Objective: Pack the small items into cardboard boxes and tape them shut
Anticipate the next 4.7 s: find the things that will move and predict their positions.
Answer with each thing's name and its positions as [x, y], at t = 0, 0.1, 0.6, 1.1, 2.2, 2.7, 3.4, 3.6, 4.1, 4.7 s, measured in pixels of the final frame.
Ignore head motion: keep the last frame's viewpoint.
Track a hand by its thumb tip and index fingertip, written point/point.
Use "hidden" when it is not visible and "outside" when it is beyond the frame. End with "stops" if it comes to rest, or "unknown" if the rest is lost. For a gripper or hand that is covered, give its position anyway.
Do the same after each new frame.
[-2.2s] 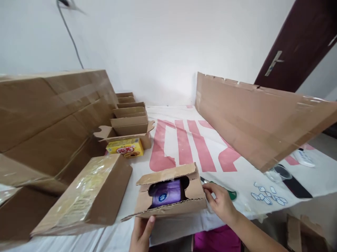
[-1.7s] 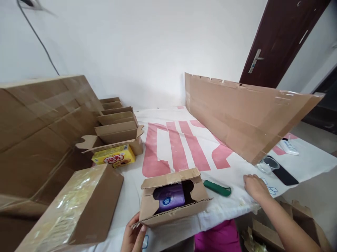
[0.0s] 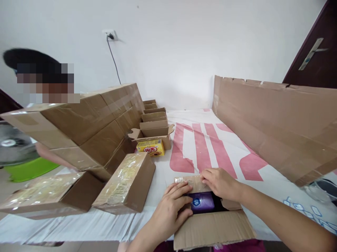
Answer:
small cardboard box with open flaps: [210, 209] [209, 209] [209, 208] [208, 207] [204, 194] [200, 195] [198, 190] [198, 191] [203, 192] [204, 191]
left hand: [192, 211]/[197, 202] [192, 210]/[197, 202] [191, 211]/[195, 202] [190, 206]/[194, 198] [183, 193]/[183, 195] [169, 198]/[173, 198] [187, 196]/[188, 200] [186, 197]/[189, 200] [188, 197]/[189, 203] [188, 197]/[189, 199]
right hand: [205, 179]/[203, 184] [204, 178]/[202, 181] [219, 159]/[219, 163] [264, 233]/[257, 231] [230, 191]/[227, 187] [226, 187]/[225, 179] [209, 185]/[204, 190] [216, 188]/[210, 195] [227, 189]/[224, 196] [263, 223]/[264, 225]

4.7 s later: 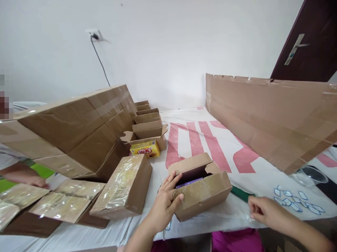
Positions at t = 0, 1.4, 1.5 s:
small cardboard box with open flaps: [199, 187] [174, 170] [170, 164]
purple tissue pack: [189, 183] [217, 166] [223, 169]
left hand: [183, 195]/[185, 196] [163, 189]/[169, 187] [156, 183]/[162, 180]
right hand: [256, 212]/[257, 214] [226, 170]/[223, 153] [233, 172]/[228, 155]

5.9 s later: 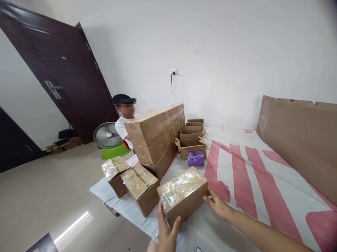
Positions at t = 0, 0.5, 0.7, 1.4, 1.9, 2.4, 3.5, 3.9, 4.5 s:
taped cardboard box: [183, 194] [216, 194] [216, 194] [216, 193] [210, 195] [208, 195] [229, 215] [254, 226] [250, 226]
taped cardboard box: [140, 188] [140, 188] [141, 188] [176, 202] stops
taped cardboard box: [118, 174] [118, 174] [118, 174] [116, 172] [119, 177] [137, 202] [161, 194] stops
green utility knife: hidden hidden hidden hidden outside outside outside outside [251, 210]
left hand: [172, 213]/[159, 202] [181, 214]/[175, 200] [148, 197]/[143, 187] [136, 174]/[127, 169] [128, 172]/[117, 174] [126, 224]/[132, 202] [210, 245]/[216, 222] [224, 242]/[234, 229] [219, 227]/[229, 222]
right hand: [203, 196]/[201, 188] [232, 197]/[230, 189] [232, 202]/[232, 190] [232, 204]/[232, 192] [232, 203]/[231, 191] [231, 204]/[232, 192] [272, 243]/[263, 229] outside [265, 216]/[244, 201]

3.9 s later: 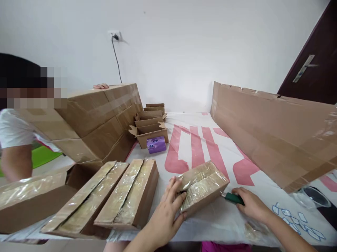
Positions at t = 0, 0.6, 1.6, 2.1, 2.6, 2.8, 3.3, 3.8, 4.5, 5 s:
taped cardboard box: [201, 188] [197, 189] [205, 191] [207, 189] [206, 185] [205, 186] [197, 188] [205, 194] [198, 197] [194, 177]
green utility knife: [233, 198] [198, 177] [206, 183] [242, 181] [239, 195] [243, 199] stops
colorful cartoon snack bag: hidden hidden hidden hidden hidden hidden [199, 186] [199, 186] [185, 198] [204, 165]
left hand: [179, 209]/[187, 196] [175, 200]/[183, 193] [186, 199]/[189, 190] [186, 201]/[188, 191] [196, 190]/[196, 179] [198, 196]/[197, 181] [199, 230]/[202, 226] [195, 244]/[200, 239] [201, 238]/[203, 234] [188, 202]/[196, 195]
right hand: [241, 204]/[232, 194] [207, 178]/[195, 172] [219, 187]/[205, 180] [249, 184]/[237, 174] [234, 189]/[229, 180] [235, 180]/[229, 178] [229, 190]/[219, 188] [212, 186]/[200, 170] [208, 191]/[203, 190] [231, 161]/[226, 158]

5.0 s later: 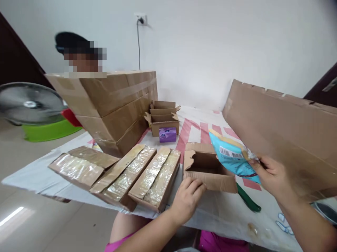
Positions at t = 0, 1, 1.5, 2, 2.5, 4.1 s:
taped cardboard box: [208, 169] [211, 160] [211, 160] [211, 160] [211, 160] [169, 137]
colorful cartoon snack bag: [234, 157] [239, 208] outside outside [230, 135] [219, 166]
left hand: [199, 191]/[206, 186] [193, 192]/[194, 188] [210, 207]/[213, 194] [202, 192]/[207, 183] [203, 131]/[200, 128] [168, 135]/[166, 132]
right hand: [249, 160]/[243, 157] [224, 211]/[231, 191] [246, 216]/[254, 195] [242, 199]/[251, 181] [219, 133]/[222, 125] [221, 164]/[217, 160]

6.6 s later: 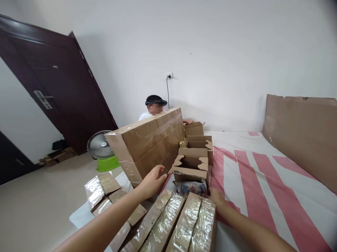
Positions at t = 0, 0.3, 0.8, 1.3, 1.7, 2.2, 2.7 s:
taped cardboard box: [194, 224] [194, 224] [192, 240] outside outside outside outside
left hand: [165, 174]/[165, 170] [138, 197]/[140, 189] unknown

